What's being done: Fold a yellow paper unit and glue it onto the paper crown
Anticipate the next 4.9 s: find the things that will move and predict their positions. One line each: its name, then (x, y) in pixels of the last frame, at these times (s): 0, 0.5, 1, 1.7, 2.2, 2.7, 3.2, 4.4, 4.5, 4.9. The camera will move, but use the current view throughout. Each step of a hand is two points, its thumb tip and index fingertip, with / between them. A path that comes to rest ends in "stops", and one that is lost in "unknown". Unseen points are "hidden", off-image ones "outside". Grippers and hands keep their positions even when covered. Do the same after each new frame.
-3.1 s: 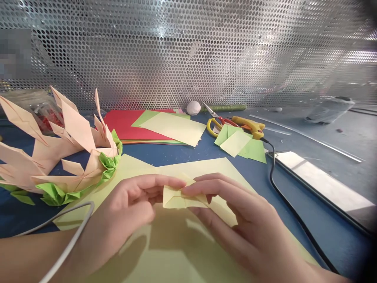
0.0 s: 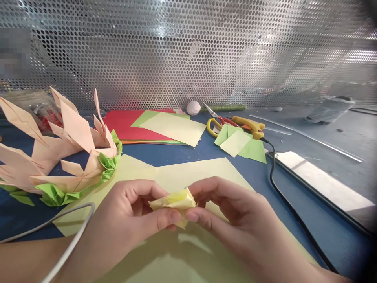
small folded yellow paper unit: (176, 204) (180, 210) (173, 235) (177, 223) (179, 234) (178, 212) (180, 202) (186, 209) (188, 210) (188, 213)
left hand: (190, 216)/(178, 218) (178, 208)/(177, 216) (165, 230)/(176, 228) (187, 232)/(179, 229) (187, 239)/(176, 237) (181, 205)/(175, 206) (185, 209)/(174, 205) (192, 215)/(197, 212) (189, 208)/(200, 210) (185, 212)/(188, 193)
right hand: (183, 207)/(184, 201) (182, 204)/(183, 209) (174, 238)/(176, 246) (181, 222)/(191, 238) (188, 229)/(194, 255) (178, 214)/(180, 186) (185, 203)/(186, 194) (174, 205)/(183, 219) (174, 203)/(183, 216) (179, 206)/(182, 220)

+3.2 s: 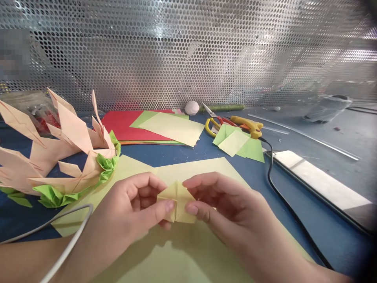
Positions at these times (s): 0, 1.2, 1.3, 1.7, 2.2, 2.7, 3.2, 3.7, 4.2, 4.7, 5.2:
small folded yellow paper unit: (177, 202) (184, 209) (185, 210) (186, 213) (177, 200) (177, 198) (176, 205) (172, 212) (174, 211) (175, 210) (173, 211)
left hand: (183, 209)/(172, 205) (190, 215)/(195, 212) (187, 208)/(197, 210) (183, 212)/(186, 194) (178, 199)/(175, 199) (176, 196)/(172, 200) (180, 207)/(174, 196) (179, 225)/(179, 207) (189, 229)/(179, 216) (188, 229)/(187, 212) (175, 218)/(185, 189)
right hand: (183, 203)/(184, 194) (172, 205)/(181, 219) (172, 204)/(181, 217) (177, 206)/(180, 220) (187, 192)/(182, 192) (182, 192)/(188, 201) (180, 199)/(181, 195) (180, 213)/(182, 209) (180, 200)/(188, 222) (182, 192)/(187, 216) (177, 202)/(186, 210)

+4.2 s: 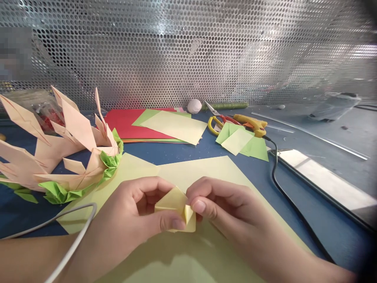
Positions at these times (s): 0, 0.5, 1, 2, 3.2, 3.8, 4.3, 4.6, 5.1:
small folded yellow paper unit: (178, 208) (179, 207) (176, 208) (175, 213) (179, 209) (175, 210) (172, 200) (173, 205) (178, 217)
left hand: (192, 227)/(182, 213) (192, 226)/(190, 210) (178, 215)/(188, 187) (183, 214)/(182, 199) (181, 199)/(179, 187) (179, 211)/(177, 188) (179, 201)/(175, 180) (184, 204)/(178, 210) (187, 202)/(178, 203)
right hand: (183, 197)/(191, 219) (186, 190)/(191, 213) (181, 199)/(189, 208) (174, 231)/(191, 207) (171, 225)/(190, 228) (169, 226)/(192, 227) (180, 213)/(188, 220) (176, 217)/(185, 225) (180, 208)/(189, 226)

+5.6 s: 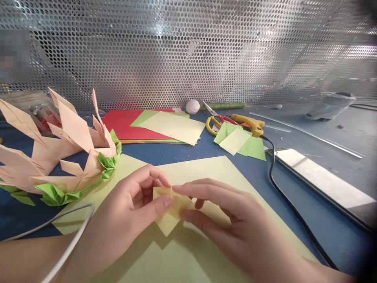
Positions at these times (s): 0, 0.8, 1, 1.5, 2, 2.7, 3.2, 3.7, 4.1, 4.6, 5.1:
small folded yellow paper unit: (171, 210) (172, 206) (172, 205) (172, 210) (174, 211) (174, 214) (174, 209) (174, 208) (173, 209) (176, 215) (172, 218)
left hand: (173, 190)/(167, 191) (173, 201)/(178, 200) (175, 207)/(180, 200) (175, 213)/(176, 198) (173, 200)/(177, 189) (177, 208)/(185, 204) (174, 209)/(185, 197) (177, 203)/(186, 197) (180, 206)/(183, 198) (181, 207)/(186, 207) (179, 208)/(182, 209)
right hand: (183, 209)/(166, 197) (182, 207)/(171, 202) (179, 210)/(170, 200) (180, 223)/(179, 209) (188, 224)/(182, 213) (184, 220)/(179, 214) (186, 217)/(180, 210) (182, 209)/(177, 209) (185, 213)/(176, 221) (190, 208)/(192, 207) (186, 212)/(183, 207)

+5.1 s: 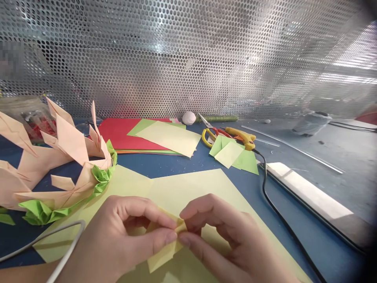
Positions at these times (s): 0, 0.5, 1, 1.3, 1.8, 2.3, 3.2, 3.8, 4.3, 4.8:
small folded yellow paper unit: (169, 241) (166, 229) (166, 225) (167, 227) (175, 245) (173, 217) (170, 220) (174, 215) stops
left hand: (176, 229)/(179, 231) (171, 222)/(171, 219) (173, 222)/(169, 214) (172, 226)/(175, 218) (178, 235)/(179, 221) (172, 210)/(166, 204) (179, 217)/(165, 248) (181, 221)/(168, 236) (186, 224)/(177, 234) (184, 219)/(177, 235)
right hand: (183, 232)/(180, 228) (180, 234)/(170, 213) (180, 233)/(173, 217) (182, 234)/(173, 219) (180, 224)/(176, 210) (182, 225)/(181, 215) (192, 231)/(162, 239) (180, 225)/(186, 222) (170, 235)/(178, 233) (172, 228)/(176, 242)

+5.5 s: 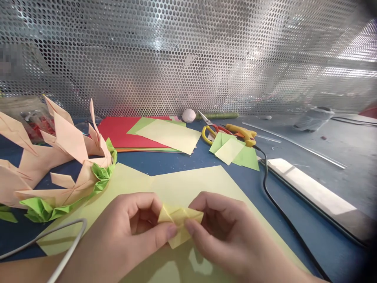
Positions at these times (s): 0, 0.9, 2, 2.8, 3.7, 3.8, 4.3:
left hand: (178, 223)/(162, 235) (182, 221)/(177, 238) (184, 237)/(171, 246) (180, 223)/(170, 226) (197, 280)/(177, 240) (198, 276)/(180, 241) (167, 233)/(174, 247)
right hand: (175, 225)/(185, 231) (188, 220)/(178, 230) (181, 224)/(185, 237) (173, 228)/(170, 233) (185, 223)/(182, 232) (191, 228)/(185, 238) (191, 234)/(185, 241)

